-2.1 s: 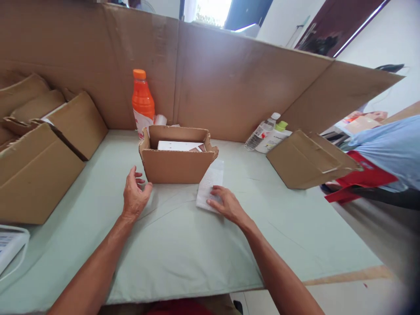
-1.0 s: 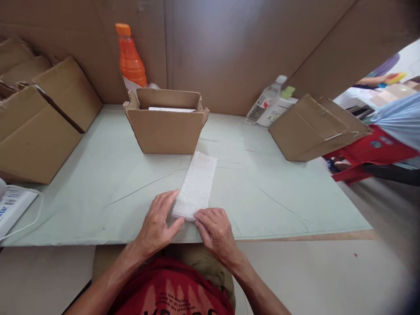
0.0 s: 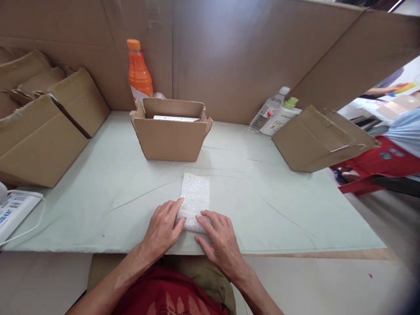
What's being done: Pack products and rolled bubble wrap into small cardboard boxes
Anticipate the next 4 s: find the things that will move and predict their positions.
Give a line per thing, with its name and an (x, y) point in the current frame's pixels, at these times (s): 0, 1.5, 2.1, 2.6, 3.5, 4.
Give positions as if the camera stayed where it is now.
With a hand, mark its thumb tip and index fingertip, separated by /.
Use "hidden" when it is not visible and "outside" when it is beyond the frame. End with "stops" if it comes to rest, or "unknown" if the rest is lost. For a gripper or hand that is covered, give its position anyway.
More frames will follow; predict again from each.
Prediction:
bubble wrap strip: (194, 201) (189, 203) (173, 204) (175, 204) (179, 130) (167, 182)
left hand: (181, 217)/(185, 200) (129, 212)/(129, 193) (158, 200)/(156, 185) (153, 203)/(158, 198) (146, 130)/(126, 101) (139, 179)/(129, 160)
right hand: (200, 232)/(196, 219) (235, 198)/(239, 192) (176, 211)/(173, 196) (188, 204)/(184, 199) (214, 129)/(217, 112) (193, 172)/(193, 162)

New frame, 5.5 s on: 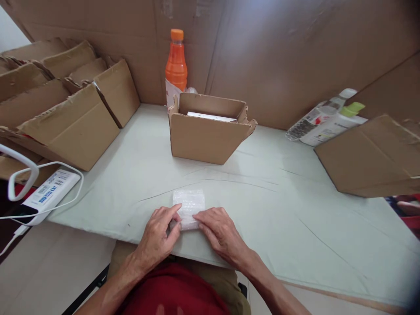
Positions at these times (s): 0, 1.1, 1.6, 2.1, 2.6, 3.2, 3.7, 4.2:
small cardboard box with white product: (207, 132) (207, 132) (209, 135) (206, 134) (206, 135) (203, 130) (257, 190) (361, 239)
bubble wrap strip: (188, 208) (217, 178) (184, 108) hidden hidden (181, 114) (181, 114) hidden
left hand: (177, 220)/(184, 205) (178, 175)/(173, 158) (184, 156)/(170, 135) (181, 154)/(173, 134) (179, 153)/(176, 136) (179, 146)/(173, 130) (202, 188)/(195, 173) (245, 211)/(241, 187)
right hand: (200, 224)/(192, 219) (232, 180)/(226, 173) (190, 99)/(188, 104) (178, 115)/(178, 114) (184, 110)/(183, 107) (225, 152)/(229, 142) (276, 240)/(297, 192) (384, 269)/outside

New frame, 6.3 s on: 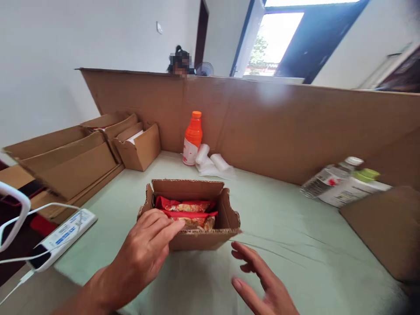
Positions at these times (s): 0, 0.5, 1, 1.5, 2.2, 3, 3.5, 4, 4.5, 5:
small cardboard box with red snack packets: (190, 217) (195, 219) (211, 204) (214, 210) (196, 196) (207, 191) (206, 176) stops
bubble wrap strip: hidden hidden hidden (224, 145) (261, 210) (257, 202) (248, 212) (250, 222) (243, 273) (244, 273)
left hand: (162, 233)/(183, 220) (170, 231)/(165, 214) (183, 215)/(177, 208) (184, 219)/(177, 219) (181, 215)/(171, 207) (181, 208)/(171, 192) (179, 208)/(174, 187) (189, 239)/(193, 213) (210, 297)/(216, 268) (210, 310)/(223, 283)
right hand: (238, 277)/(237, 244) (224, 260)/(221, 239) (233, 173)/(230, 172) (227, 157)/(227, 156) (272, 226)/(267, 219) (231, 216)/(231, 213) (244, 206)/(240, 203) (251, 251)/(246, 248) outside/(251, 312) outside/(225, 314)

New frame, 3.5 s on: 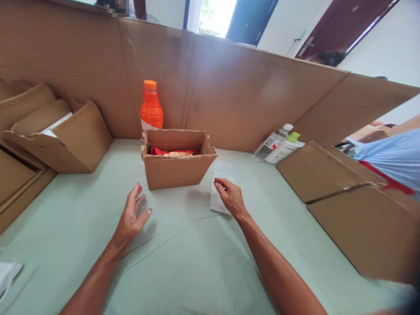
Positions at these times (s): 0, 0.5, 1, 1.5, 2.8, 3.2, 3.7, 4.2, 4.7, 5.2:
small cardboard box with red snack packets: (177, 161) (177, 161) (177, 161) (177, 161) (177, 161) (177, 161) (177, 161) (182, 166) (195, 251) (189, 253)
bubble wrap strip: (221, 188) (225, 199) (225, 249) (225, 248) (216, 280) (211, 285) (219, 276) (239, 263) (273, 232) (174, 245)
left hand: (151, 207)/(140, 184) (171, 238)/(169, 208) (201, 281)/(201, 251) (204, 297)/(212, 268) (199, 291)/(202, 265) (196, 294)/(177, 255) (193, 258)/(184, 228) (172, 174)/(178, 174) (149, 309)/(171, 300) (149, 306)/(171, 306)
right hand: (217, 183)/(213, 180) (228, 223)/(224, 222) (241, 294)/(237, 278) (226, 294)/(216, 290) outside/(224, 295) (225, 300)/(216, 284) (228, 284)/(221, 277) (249, 268)/(241, 258) (291, 256)/(286, 235) (192, 248)/(197, 255)

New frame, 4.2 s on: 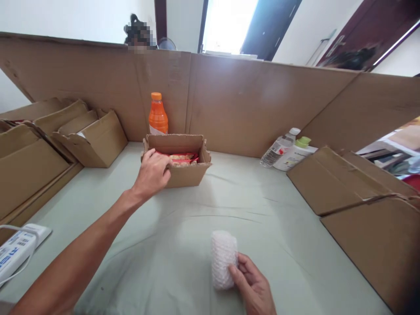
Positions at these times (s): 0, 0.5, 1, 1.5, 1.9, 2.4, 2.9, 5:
small cardboard box with red snack packets: (177, 163) (172, 230) (165, 229) (175, 219) (221, 204) (277, 191) (313, 184) (303, 182)
bubble wrap strip: (224, 259) (240, 215) (163, 229) (170, 231) (170, 231) hidden hidden hidden
small cardboard box with white product: (95, 140) (95, 140) (95, 140) (95, 140) (95, 140) hidden hidden (148, 206)
left hand: (166, 167)/(172, 168) (127, 261)/(144, 257) (127, 258)/(141, 257) (131, 246)/(122, 225) (193, 214)/(178, 191) (266, 215)/(252, 187) (289, 209)/(288, 189) (118, 229)/(110, 209)
right hand: (231, 262)/(228, 254) (245, 233)/(248, 219) (175, 231)/(179, 238) (219, 264)/(219, 243) (241, 261)/(252, 236) (284, 232)/(301, 217) (304, 222)/(317, 215) (203, 243)/(202, 220)

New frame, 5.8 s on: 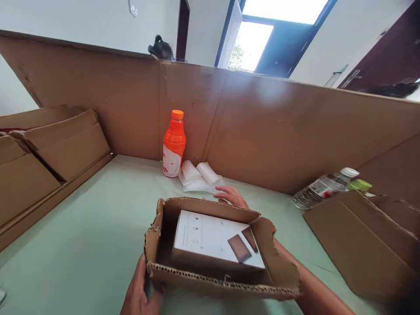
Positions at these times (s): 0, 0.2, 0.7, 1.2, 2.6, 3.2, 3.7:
small cardboard box with white product: (213, 249) (217, 250) (202, 247) (200, 269) stops
bubble wrap strip: (190, 171) (189, 171) (287, 238) (279, 282) outside outside outside
left hand: (156, 277)/(146, 248) (161, 279)/(150, 244) (159, 279)/(153, 250) outside/(125, 263) outside outside outside
right hand: (218, 197)/(215, 198) (199, 182)/(191, 181) (302, 251)/(303, 247) outside/(319, 313) outside outside outside

